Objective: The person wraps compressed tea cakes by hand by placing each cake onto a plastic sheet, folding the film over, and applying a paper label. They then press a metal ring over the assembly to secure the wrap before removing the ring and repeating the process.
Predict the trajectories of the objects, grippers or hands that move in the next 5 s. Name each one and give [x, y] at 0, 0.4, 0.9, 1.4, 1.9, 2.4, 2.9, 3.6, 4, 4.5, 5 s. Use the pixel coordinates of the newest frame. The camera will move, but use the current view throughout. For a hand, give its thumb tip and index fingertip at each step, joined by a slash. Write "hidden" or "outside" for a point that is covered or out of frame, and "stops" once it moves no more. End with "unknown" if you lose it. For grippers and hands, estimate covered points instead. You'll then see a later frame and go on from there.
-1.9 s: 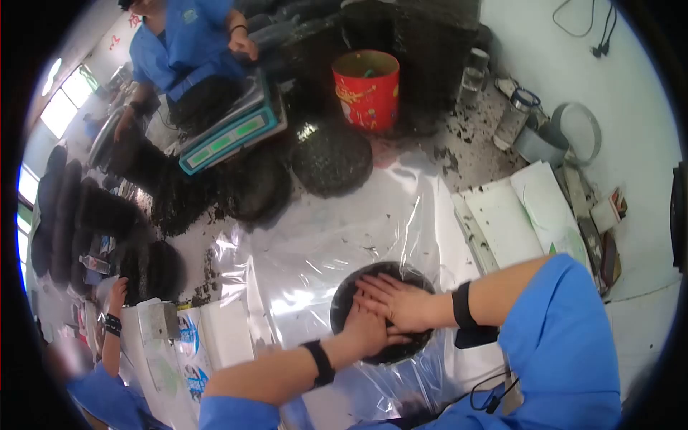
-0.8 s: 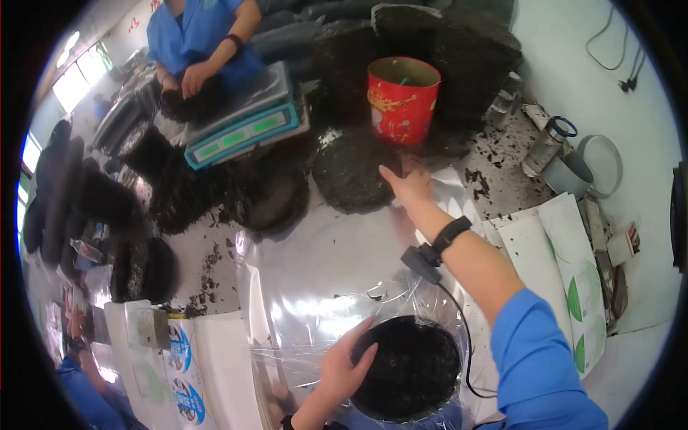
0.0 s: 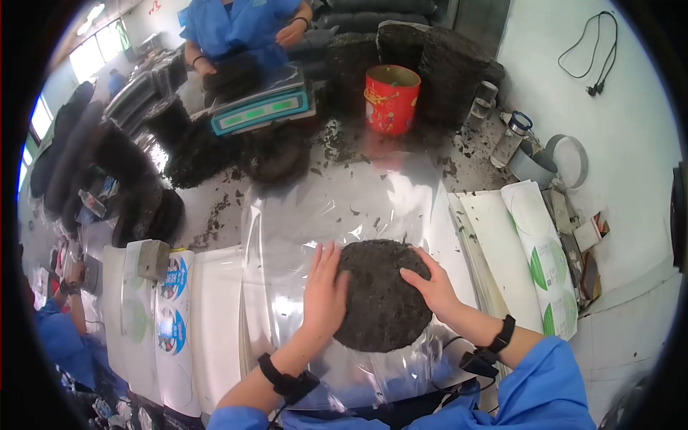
dark round tea cake: [380, 296] [376, 289] [371, 294] [378, 298] [382, 303] [374, 319] [365, 306] [373, 304] stops
clear plastic sheet: [355, 279] [355, 279] [355, 279] [355, 279] [377, 293] [364, 294] [382, 281] [361, 299] [361, 296] [357, 296] hidden
round green and white label: [547, 266] [547, 266] [547, 266] [547, 266] [547, 266] [547, 266] [547, 266] [547, 266] [548, 265] [602, 246] [372, 303]
left hand: [344, 272]/[337, 246] [397, 323]/[391, 270] [379, 330]/[370, 298] [394, 326]/[394, 276] [413, 348]/[426, 324] [375, 330]/[330, 298] [374, 315]/[351, 270] [383, 318]/[380, 276] [386, 308]/[379, 277] [383, 310]/[381, 276] [369, 303]/[367, 286]
right hand: [403, 271]/[407, 249] [405, 267]/[412, 247] [370, 312]/[341, 283] [435, 264]/[437, 263] [454, 314]/[485, 273] [372, 335]/[384, 332] [387, 286]/[392, 252] [389, 325]/[387, 310] [533, 280]/[538, 274] [626, 249]/[622, 250] [381, 350]/[375, 314]

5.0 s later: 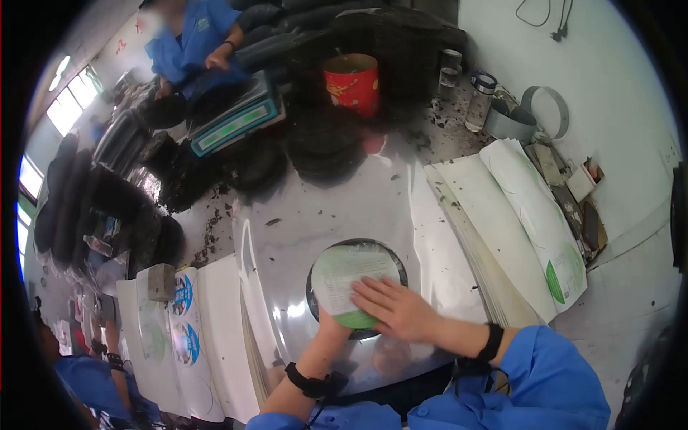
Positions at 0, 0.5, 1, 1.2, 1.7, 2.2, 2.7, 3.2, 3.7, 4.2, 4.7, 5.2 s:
grey metal ring: [357, 288] [357, 288] [372, 291] [363, 306] [359, 313] [359, 313] [359, 313] [359, 313] [389, 339] [340, 403] [345, 332] [331, 374]
dark round tea cake: [357, 288] [343, 293] [355, 305] [359, 309] [349, 320] [348, 318] [330, 316] [343, 313] [366, 320] [339, 330] hidden hidden
clear plastic sheet: hidden hidden hidden [362, 307] [352, 318] [350, 317] [330, 316] [343, 313] [366, 320] [339, 330] hidden hidden
round green and white label: [355, 285] [341, 291] hidden hidden hidden hidden hidden hidden hidden hidden hidden hidden
round blue printed label: [186, 343] [186, 343] [186, 343] [186, 343] [186, 343] [185, 341] [315, 362] [342, 312] [339, 318] [336, 323] hidden hidden
left hand: [356, 287]/[353, 270] [308, 326]/[304, 295] [289, 286]/[311, 284] [356, 323]/[359, 299] [238, 394]/[225, 383] [192, 341]/[190, 335] [315, 398]/[320, 380] [329, 318]/[311, 290] [343, 321]/[351, 303] [298, 377]/[302, 362] [303, 386]/[297, 380] [298, 335]/[294, 334]
right hand: [372, 330]/[357, 295] [336, 315]/[325, 274] [390, 266]/[377, 248] [447, 248]/[438, 245] [346, 331]/[326, 305] [345, 329]/[328, 304] [346, 339]/[338, 336] [352, 324]/[339, 290] [356, 345]/[349, 319] [356, 310]/[378, 287] [365, 389]/[343, 357] [394, 400]/[394, 390]

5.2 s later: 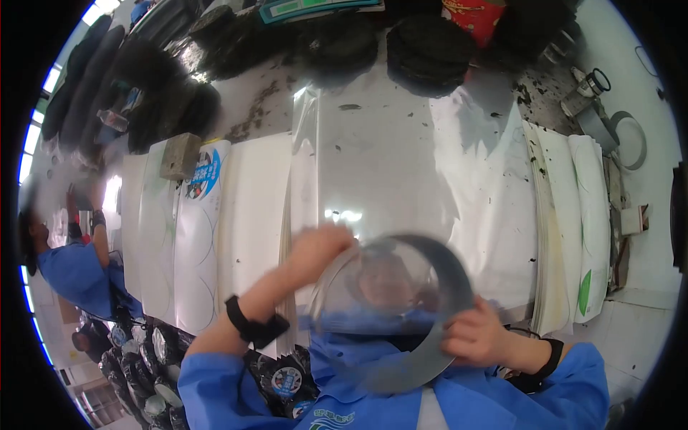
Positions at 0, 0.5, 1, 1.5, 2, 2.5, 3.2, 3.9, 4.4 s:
grey metal ring: [392, 314] [444, 178] [444, 178] [444, 178] [444, 178] [444, 178] [444, 178] [444, 178] [439, 229]
clear plastic sheet: [409, 215] [411, 210] [416, 193] [411, 184] [425, 216] stops
dark round tea cake: [428, 52] [428, 52] [429, 51] [428, 57] [437, 155] [434, 175] [418, 197] [427, 235] [437, 233]
dark round tea cake: hidden hidden hidden hidden [437, 51] [437, 51] [437, 51] [431, 53] [492, 26]
left hand: [351, 252]/[345, 250] [357, 314]/[360, 299] [396, 266]/[403, 213] [385, 242]/[407, 207] [403, 131]/[383, 107] [466, 219]/[455, 143] [442, 242]/[445, 186] [441, 249]/[449, 205] [426, 185]/[420, 172]
right hand: [445, 358]/[453, 348] [456, 369]/[448, 361] [459, 70]/[464, 45] [439, 54]/[445, 52] [516, 149]/[507, 128] [453, 188]/[441, 131] [436, 201]/[422, 165] [462, 68]/[476, 80] [533, 56]/[521, 52]

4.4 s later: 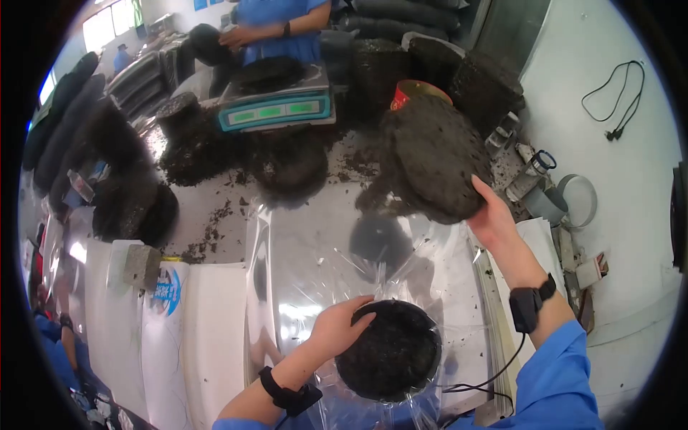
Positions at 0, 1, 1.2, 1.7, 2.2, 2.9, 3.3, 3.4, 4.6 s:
dark round tea cake: [435, 159] [515, 263] [515, 260] [520, 263] [520, 267] [534, 261] [397, 370] [396, 367] [394, 366]
thin dark tea cake layer: hidden [429, 257] [429, 257] [433, 244] [394, 341] [383, 350] hidden hidden hidden
left hand: [373, 318]/[367, 303] [378, 230]/[376, 212] [378, 201]/[384, 188] [436, 276]/[458, 251] [397, 422]/[410, 371] [413, 382]/[418, 343] [335, 350]/[330, 323] [341, 348]/[331, 320] [399, 380]/[387, 330]
right hand: [475, 177]/[465, 169] [529, 276]/[516, 270] [530, 276]/[516, 272] [530, 279]/[521, 271] [533, 279]/[520, 270] [551, 262]/[534, 251] [427, 344]/[432, 311] [416, 345]/[432, 308] [419, 378]/[418, 341]

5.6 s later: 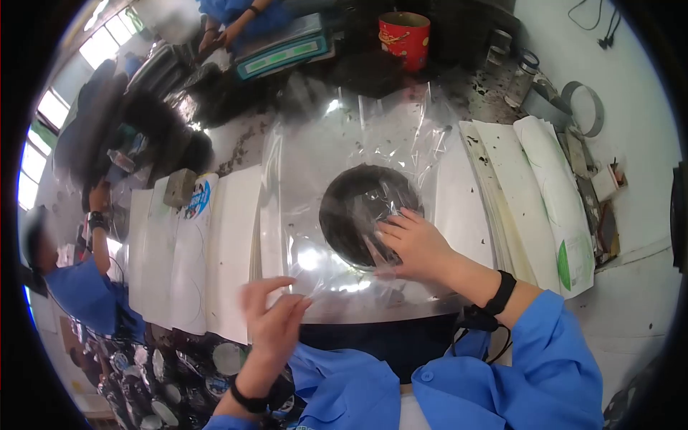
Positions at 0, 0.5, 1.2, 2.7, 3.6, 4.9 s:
grey metal ring: [372, 217] [372, 217] [372, 217] [372, 217] [372, 217] [337, 239]
clear plastic sheet: [360, 204] [374, 193] [366, 222] [367, 219] [373, 223] [336, 238]
dark round tea cake: [372, 216] [374, 225] [379, 216] [375, 222] [372, 219] [335, 236]
round green and white label: [574, 259] [574, 259] [574, 259] [577, 259] [375, 215] hidden
left hand: [303, 301]/[301, 300] [373, 228]/[370, 203] [373, 222]/[360, 194] [381, 225]/[374, 188] [383, 227]/[367, 184] [348, 260]/[351, 224]
right hand: [383, 274]/[379, 234] [372, 255]/[388, 250] [383, 214]/[377, 203] [563, 276]/[568, 274] [365, 235]/[376, 187] [452, 187]/[428, 190]

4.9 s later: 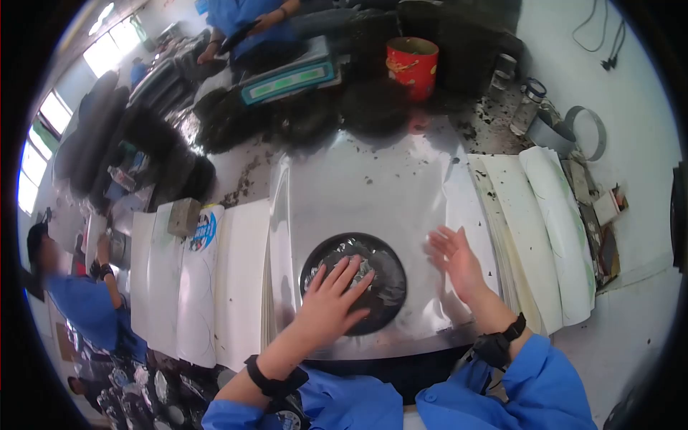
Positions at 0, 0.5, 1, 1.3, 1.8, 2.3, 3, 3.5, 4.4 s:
grey metal ring: [353, 284] [350, 284] [350, 284] [350, 284] [350, 284] [371, 302] [360, 319] [416, 297] [384, 217]
clear plastic sheet: [353, 284] [335, 284] [331, 279] [311, 277] [347, 281] [344, 267] [337, 217] hidden hidden
dark round tea cake: [353, 284] [335, 284] [331, 279] [311, 277] [347, 281] [344, 267] [337, 217] hidden hidden
round blue printed label: [202, 230] [202, 230] [203, 227] [280, 249] [345, 281] [340, 257] [333, 215] hidden hidden
clear plastic sheet: hidden hidden hidden hidden [364, 218] [364, 218] [367, 235] [370, 246] [370, 242]
left hand: [364, 305]/[367, 270] [249, 285]/[222, 259] [218, 233]/[214, 231] [279, 292]/[283, 269] [332, 321]/[335, 286] [353, 284]/[367, 268] [299, 303]/[294, 289] [321, 334]/[315, 328] [330, 340]/[325, 332]
right hand: [463, 229]/[438, 230] [349, 301]/[338, 277] [352, 298]/[338, 279] [372, 264]/[347, 254] [375, 250]/[377, 230] [343, 296]/[331, 268] [391, 213]/[368, 219] [451, 344]/[451, 323] [428, 373]/[412, 350]

